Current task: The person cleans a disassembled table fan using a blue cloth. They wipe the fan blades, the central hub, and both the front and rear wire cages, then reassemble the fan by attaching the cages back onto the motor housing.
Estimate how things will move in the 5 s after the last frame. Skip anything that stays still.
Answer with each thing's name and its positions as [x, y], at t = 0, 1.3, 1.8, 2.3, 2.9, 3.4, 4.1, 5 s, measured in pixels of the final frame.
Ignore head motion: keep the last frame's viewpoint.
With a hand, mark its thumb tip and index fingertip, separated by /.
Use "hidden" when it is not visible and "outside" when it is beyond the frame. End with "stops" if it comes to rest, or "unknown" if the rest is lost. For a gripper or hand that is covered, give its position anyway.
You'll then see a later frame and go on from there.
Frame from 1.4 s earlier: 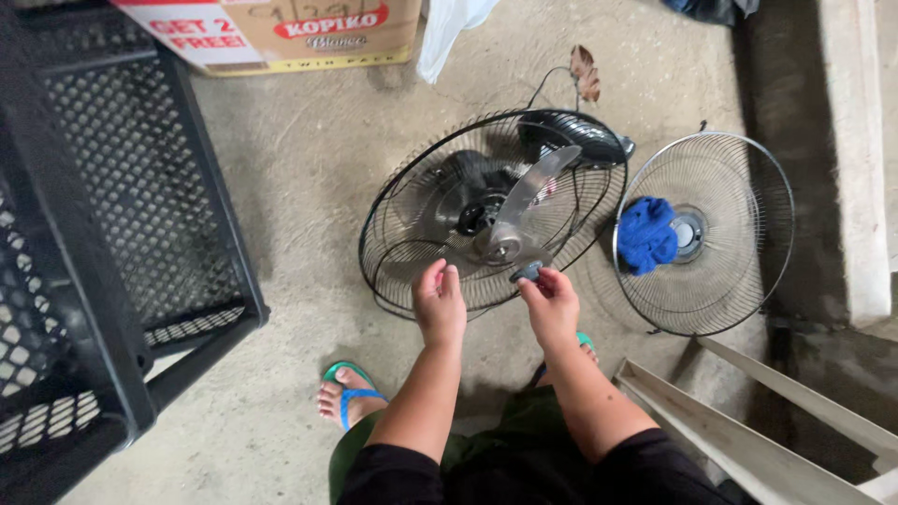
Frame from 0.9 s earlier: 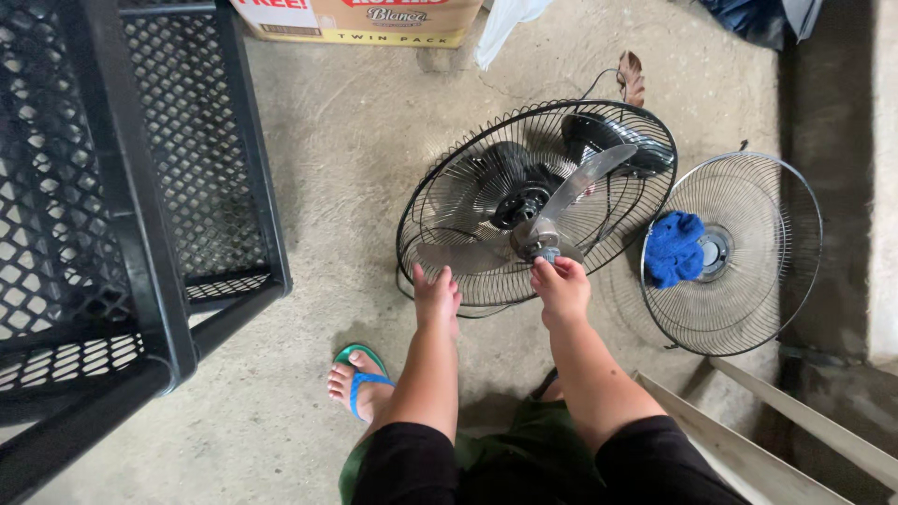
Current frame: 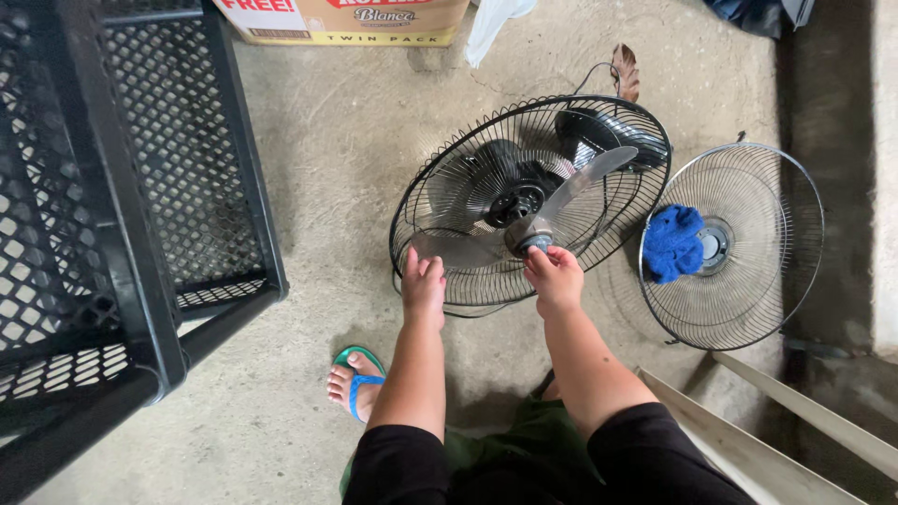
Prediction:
right hand: [534, 250]/[544, 249] [527, 263]/[541, 247] [522, 258]/[542, 251] [523, 257]/[541, 256] [526, 252]/[538, 257] [522, 264]/[540, 248] stops

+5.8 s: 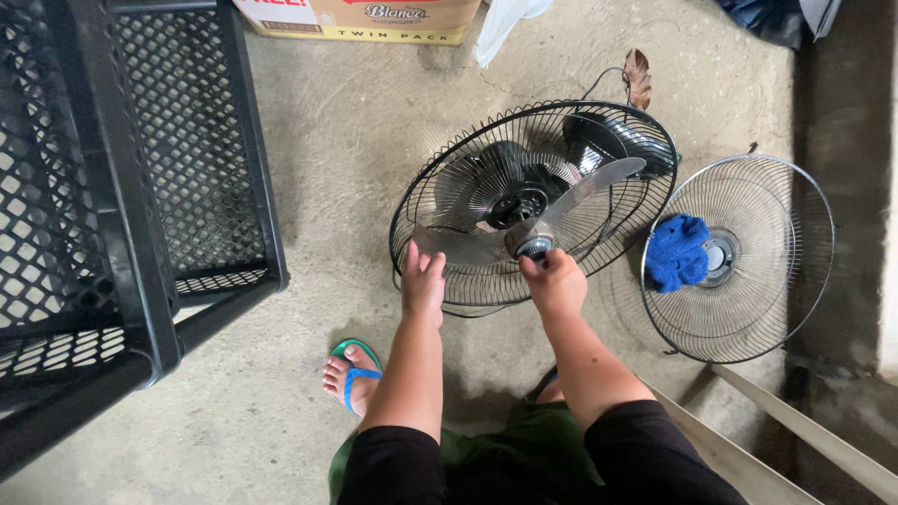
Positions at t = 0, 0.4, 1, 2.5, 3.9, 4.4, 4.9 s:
front wire fan cage: [735, 258] [735, 258] [735, 258] [753, 264] [667, 199] [728, 327] outside
blue cloth: [678, 252] [678, 252] [678, 252] [678, 252] [495, 198] [534, 221] [812, 244]
left hand: [442, 255]/[413, 242] [425, 261]/[405, 251] [583, 319]/[576, 314] [606, 318]/[595, 304] [416, 250]/[426, 221] [432, 289]/[457, 260] [418, 378]/[439, 311]
right hand: [523, 260]/[546, 266] [534, 261]/[551, 262] [619, 286]/[613, 288] [653, 317]/[648, 314] [507, 488]/[506, 445] [491, 296]/[516, 230] outside

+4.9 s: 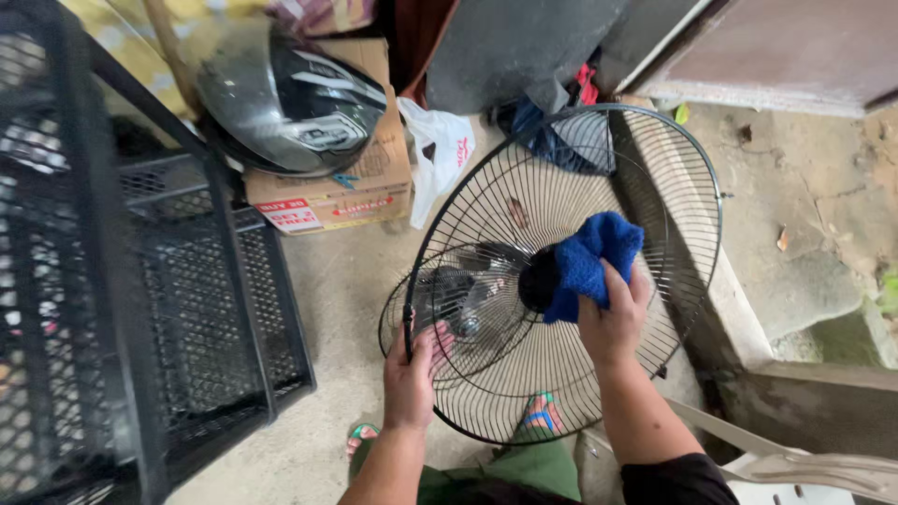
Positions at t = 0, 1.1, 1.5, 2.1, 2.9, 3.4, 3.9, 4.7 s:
front wire fan cage: [561, 275] [747, 315] [791, 328] [839, 346] [814, 301] [852, 329] [849, 335] [817, 303]
blue cloth: [593, 261] [605, 256] [648, 244] [677, 225] [652, 252] [659, 230] [695, 208] [713, 207]
left hand: [426, 336]/[429, 313] [470, 464]/[457, 398] [501, 464]/[477, 392] [515, 484]/[489, 404] [488, 482]/[457, 404] outside/[476, 422] outside/[465, 424] outside/[446, 423]
right hand: [583, 285]/[602, 262] [652, 336]/[675, 316] [715, 310]/[753, 296] [761, 295]/[789, 275] [728, 332]/[755, 305] [762, 327]/[792, 288] [830, 288]/[852, 261] [851, 319]/outside

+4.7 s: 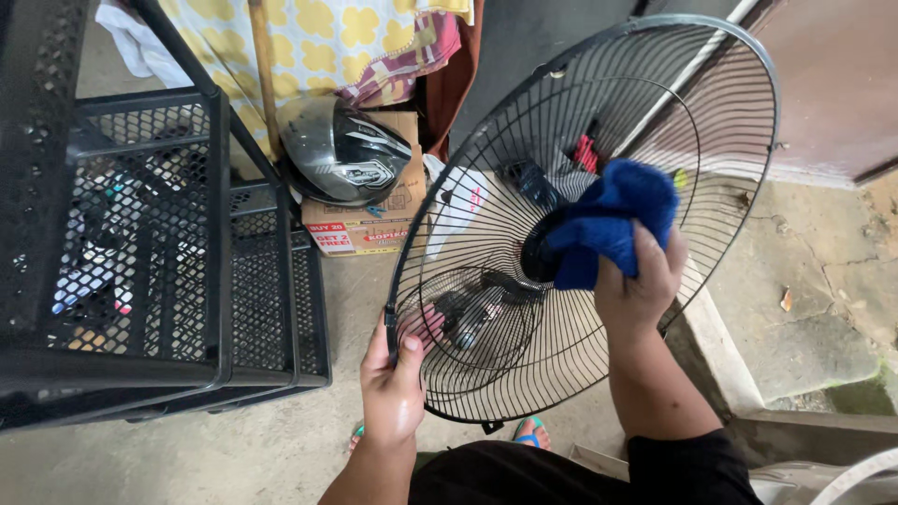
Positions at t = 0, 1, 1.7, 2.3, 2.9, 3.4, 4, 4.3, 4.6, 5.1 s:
front wire fan cage: [575, 227] [593, 227] [581, 222] [615, 257] [560, 214] [605, 264] [577, 235] [566, 233] [597, 270] [561, 233]
blue cloth: [615, 220] [522, 272] [599, 272] [634, 176] [545, 295] [574, 193] [611, 276] [500, 344] [507, 254] [636, 231]
left hand: [414, 334]/[404, 297] [433, 337]/[419, 296] [424, 332]/[409, 292] [442, 344]/[430, 303] [425, 319]/[408, 281] [457, 339]/[443, 302] [428, 332]/[412, 292] [436, 328]/[416, 291] [463, 345]/[447, 306] [425, 328]/[407, 292]
right hand: [605, 243]/[624, 225] [523, 304]/[525, 288] [580, 291]/[597, 277] [635, 179]/[647, 185] [545, 323]/[545, 310] [575, 195]/[590, 192] [622, 304]/[613, 290] [515, 363]/[497, 359] [515, 261]/[505, 256] [657, 251]/[648, 235]

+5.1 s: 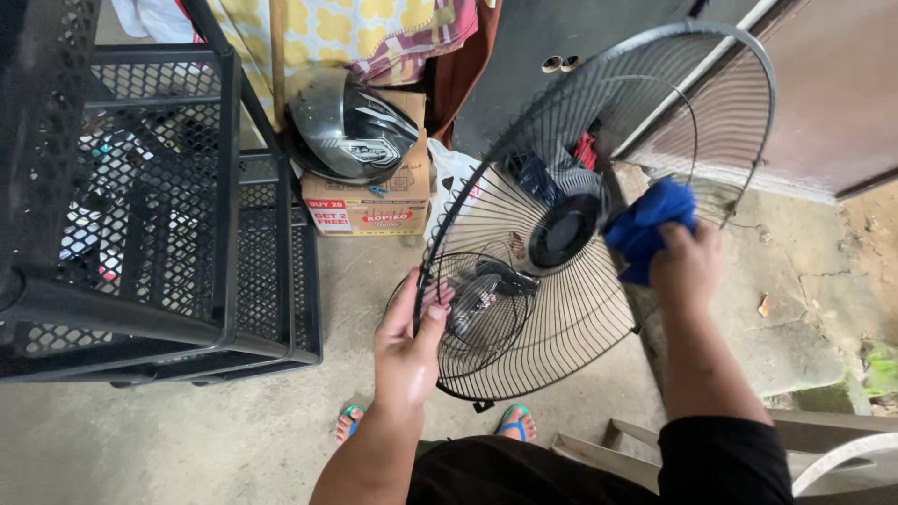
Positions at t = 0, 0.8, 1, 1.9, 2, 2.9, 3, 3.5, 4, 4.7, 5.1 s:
front wire fan cage: [582, 220] [558, 216] [554, 244] [519, 301] [516, 308] [518, 296] [520, 297] [523, 300] [523, 316] [536, 290] [549, 246]
blue cloth: [650, 226] [521, 278] [600, 245] [534, 268] [539, 271] [620, 249] [625, 250] [715, 255] [663, 287] [675, 262] [719, 285]
left hand: [440, 309]/[422, 273] [456, 280]/[436, 248] [477, 285]/[459, 247] [475, 315]/[491, 288] [469, 317]/[489, 288] [455, 317]/[472, 282] [452, 318]/[469, 283] [441, 314]/[450, 282] [428, 319]/[434, 289] [428, 311]/[428, 284] [386, 292]/[381, 265]
right hand: [670, 247]/[662, 231] [540, 303]/[548, 290] [591, 286]/[612, 281] [564, 269]/[560, 250] [571, 271]/[569, 250] [632, 253]/[645, 232] [631, 260]/[652, 238] [720, 270]/[740, 243] [671, 281]/[692, 264] [689, 247]/[709, 239] [765, 273]/[799, 258]

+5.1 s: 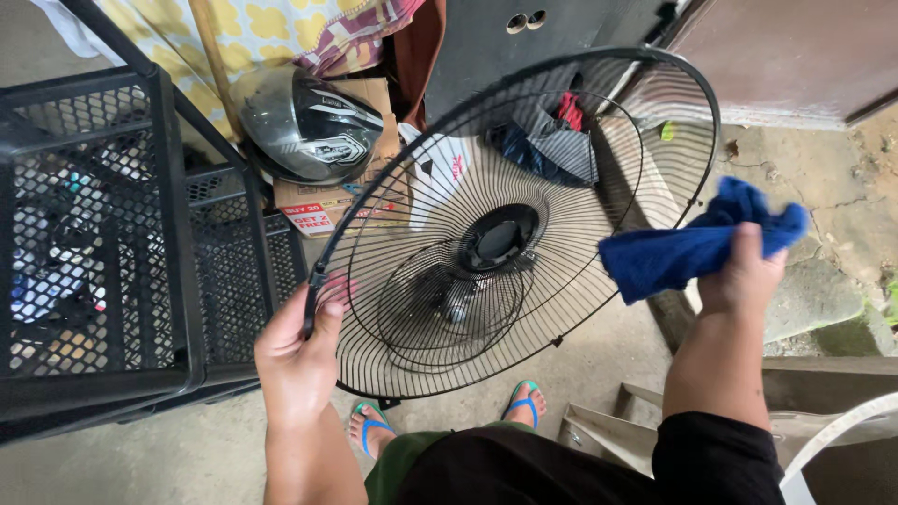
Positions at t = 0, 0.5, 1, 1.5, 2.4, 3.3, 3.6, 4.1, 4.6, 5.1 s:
front wire fan cage: [505, 231] [521, 241] [528, 205] [496, 163] [514, 93] [519, 150] [529, 132] [510, 86] [513, 101] [495, 171]
blue cloth: [697, 244] [684, 255] [677, 247] [595, 275] [501, 301] [637, 275] [664, 257] [532, 276] [563, 268] [601, 270]
left hand: [337, 305]/[328, 277] [338, 304]/[336, 281] [335, 301]/[327, 274] [343, 273]/[319, 242] [409, 253]/[382, 228] [329, 240]/[308, 206] [329, 242]/[318, 217] [364, 241]/[341, 217] [482, 301]/[473, 283] [517, 284]/[519, 273]
right hand: [744, 226]/[780, 205] [745, 196]/[731, 191] [733, 220]/[727, 190] [614, 252]/[616, 233] [527, 267]/[497, 264] [641, 256]/[652, 232] [703, 241]/[693, 217] [557, 246]/[526, 238] [572, 240]/[559, 233] [641, 252]/[626, 233]

